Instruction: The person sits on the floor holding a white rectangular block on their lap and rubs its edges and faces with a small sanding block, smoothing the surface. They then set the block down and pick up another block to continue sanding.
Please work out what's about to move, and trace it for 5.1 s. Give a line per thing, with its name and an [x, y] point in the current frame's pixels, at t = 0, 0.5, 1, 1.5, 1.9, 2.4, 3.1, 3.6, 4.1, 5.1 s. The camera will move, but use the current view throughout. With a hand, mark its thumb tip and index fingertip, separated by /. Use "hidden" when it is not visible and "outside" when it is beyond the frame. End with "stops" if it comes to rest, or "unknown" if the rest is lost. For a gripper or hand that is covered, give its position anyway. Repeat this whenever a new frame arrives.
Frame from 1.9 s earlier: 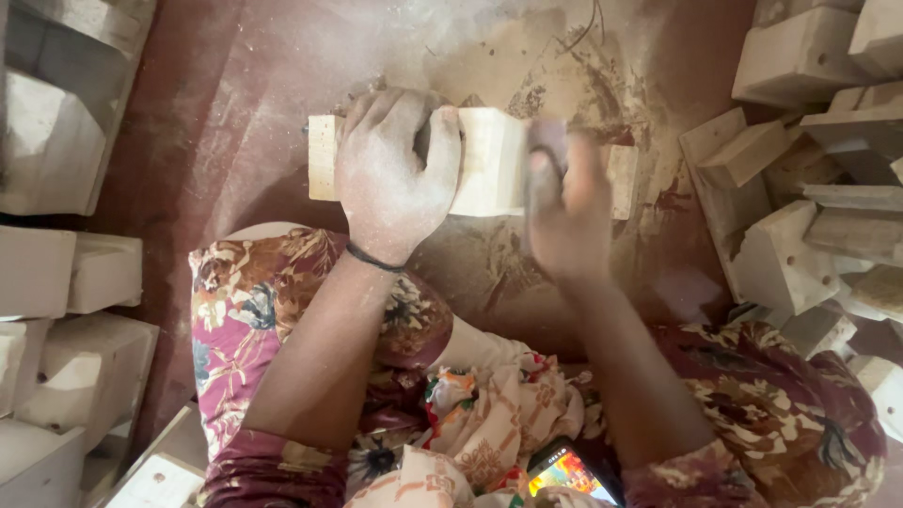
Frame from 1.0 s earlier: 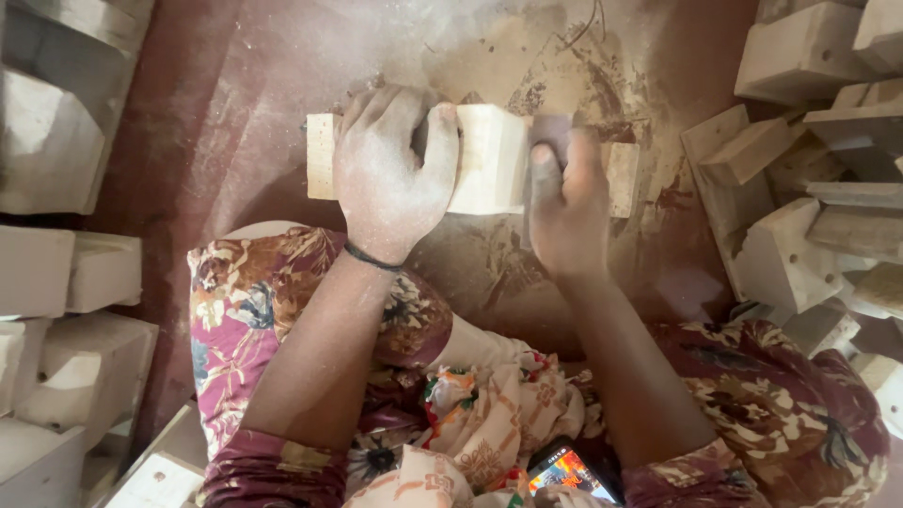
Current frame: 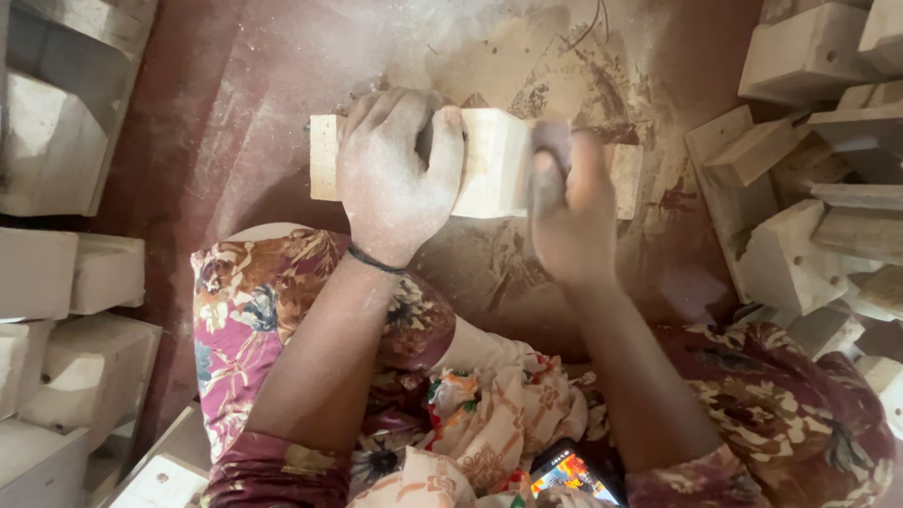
small purple sanding block: [549, 154] [531, 161] [542, 153] [535, 156] [550, 148] [522, 182] [543, 154] [540, 163] [556, 146] [552, 151]
right hand: [547, 165]/[545, 154] [534, 165]/[538, 148] [537, 161]/[541, 143] [529, 165]/[530, 158] [543, 159]/[544, 148] [522, 177]/[532, 149] [539, 165]/[540, 157] [539, 166]/[541, 152] [541, 153]/[554, 150] [547, 158]/[545, 151]

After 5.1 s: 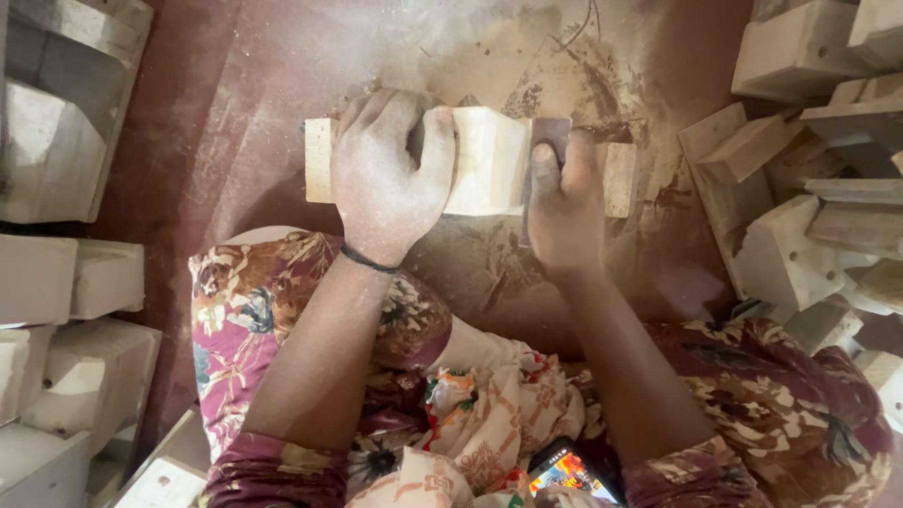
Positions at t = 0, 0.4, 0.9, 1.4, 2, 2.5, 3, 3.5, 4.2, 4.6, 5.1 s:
small purple sanding block: [547, 151] [527, 171] [544, 153] [527, 166] [520, 174] [541, 157] [540, 153] [536, 164] [527, 168] [551, 150] [539, 160]
right hand: [542, 158]/[541, 151] [529, 175]/[532, 162] [537, 157]/[547, 152] [526, 166]/[534, 154] [517, 171]/[525, 151] [541, 165]/[540, 149] [536, 158]/[539, 142] [535, 166]/[540, 145] [524, 166]/[533, 143] [547, 153]/[555, 144] [532, 156]/[544, 137]

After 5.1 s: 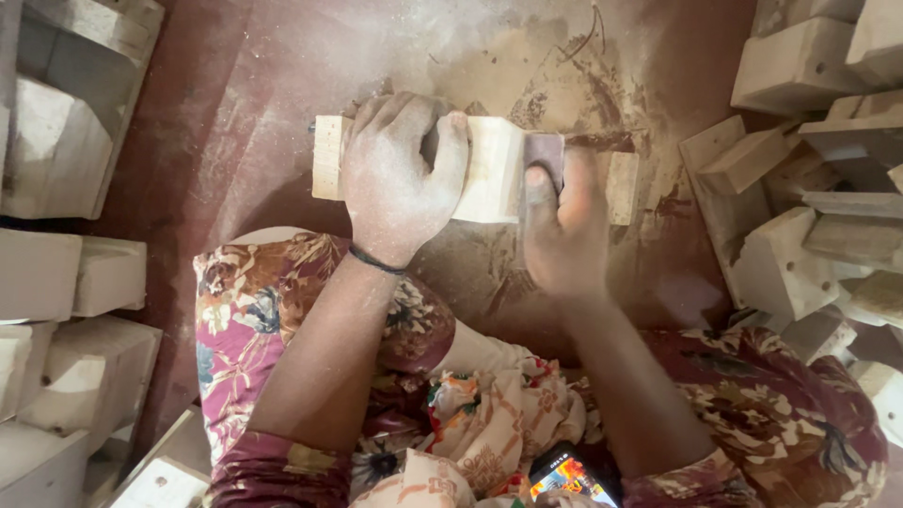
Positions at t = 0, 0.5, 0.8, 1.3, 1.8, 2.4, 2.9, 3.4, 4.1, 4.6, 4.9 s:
right hand: [536, 163]/[547, 145] [551, 164]/[550, 153] [548, 160]/[554, 158] [532, 176]/[540, 168] [546, 159]/[547, 150] [548, 164]/[556, 158] [530, 174]/[533, 150] [541, 163]/[547, 159] [540, 168]/[545, 149] [546, 164]/[550, 158] [543, 157]/[550, 157]

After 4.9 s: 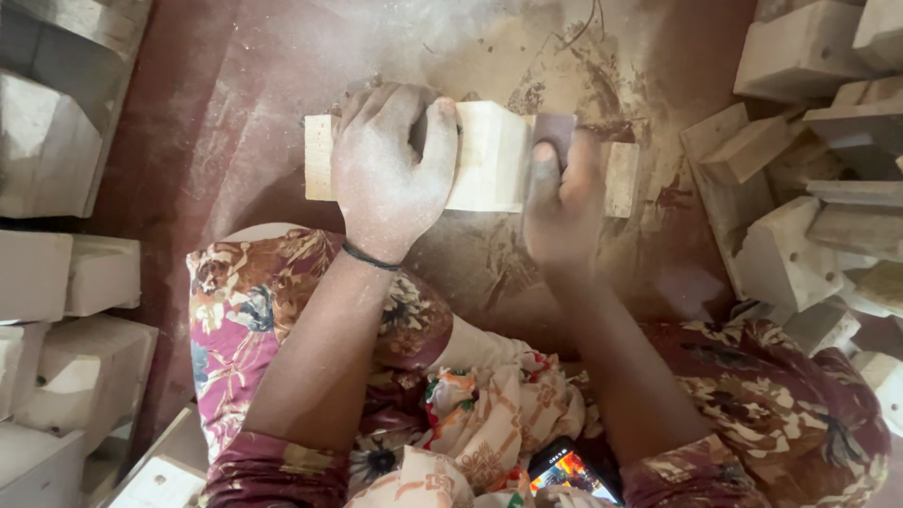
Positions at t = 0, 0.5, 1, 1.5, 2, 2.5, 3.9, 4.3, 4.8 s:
small purple sanding block: [550, 147] [528, 169] [549, 149] [522, 172] [539, 158] [532, 160] [554, 142] [544, 151] [537, 156]
right hand: [542, 149]/[549, 148] [529, 169]/[533, 150] [540, 166]/[541, 154] [524, 171]/[530, 147] [535, 170]/[538, 158] [533, 167]/[534, 156] [545, 146]/[552, 139] [540, 162]/[543, 146] [538, 166]/[543, 152]

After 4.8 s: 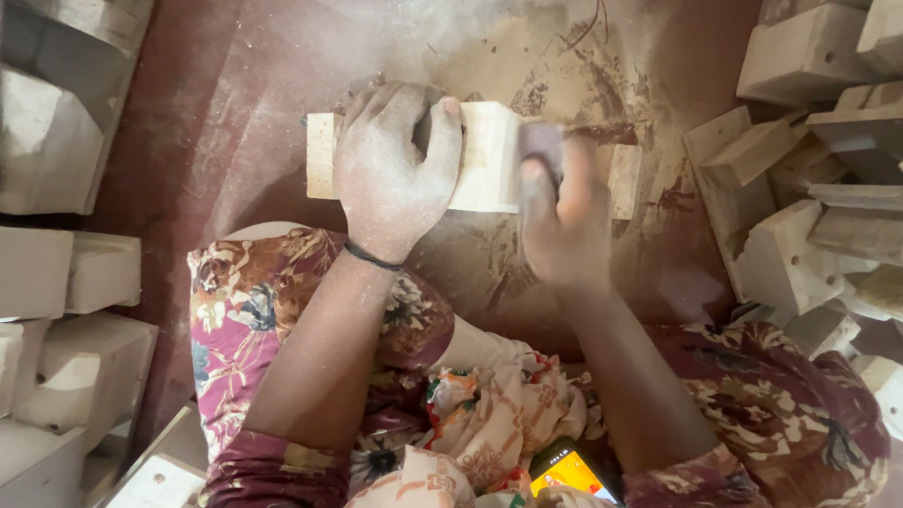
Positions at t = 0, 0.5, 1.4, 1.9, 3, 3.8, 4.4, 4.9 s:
small purple sanding block: [539, 157] [543, 150] [556, 144] [527, 167] [553, 142] [531, 162] [534, 156] [548, 144]
right hand: [540, 167]/[545, 153] [536, 155]/[546, 134] [547, 152]/[552, 144] [523, 166]/[527, 141] [545, 152]/[553, 144] [532, 164]/[538, 137] [533, 167]/[535, 151] [539, 154]/[547, 133]

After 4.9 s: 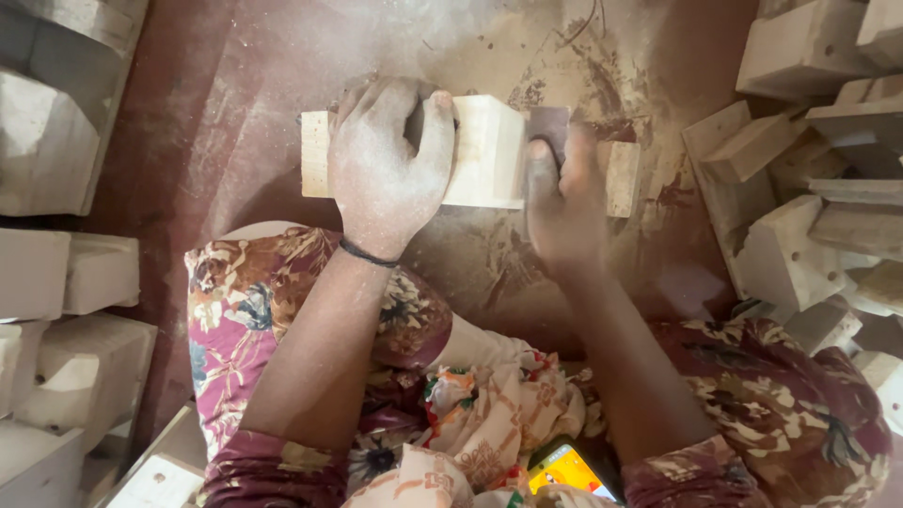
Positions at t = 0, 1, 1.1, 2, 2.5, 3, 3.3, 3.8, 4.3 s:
small purple sanding block: [546, 141] [550, 142] [535, 156] [545, 146] [527, 162] [545, 145] [548, 141] [529, 157] [545, 142]
right hand: [536, 151]/[545, 130] [539, 149]/[548, 134] [529, 164]/[534, 154] [533, 159]/[538, 145] [524, 167]/[536, 145] [536, 159]/[547, 140] [537, 149]/[546, 141] [525, 163]/[536, 143] [534, 153]/[547, 127]

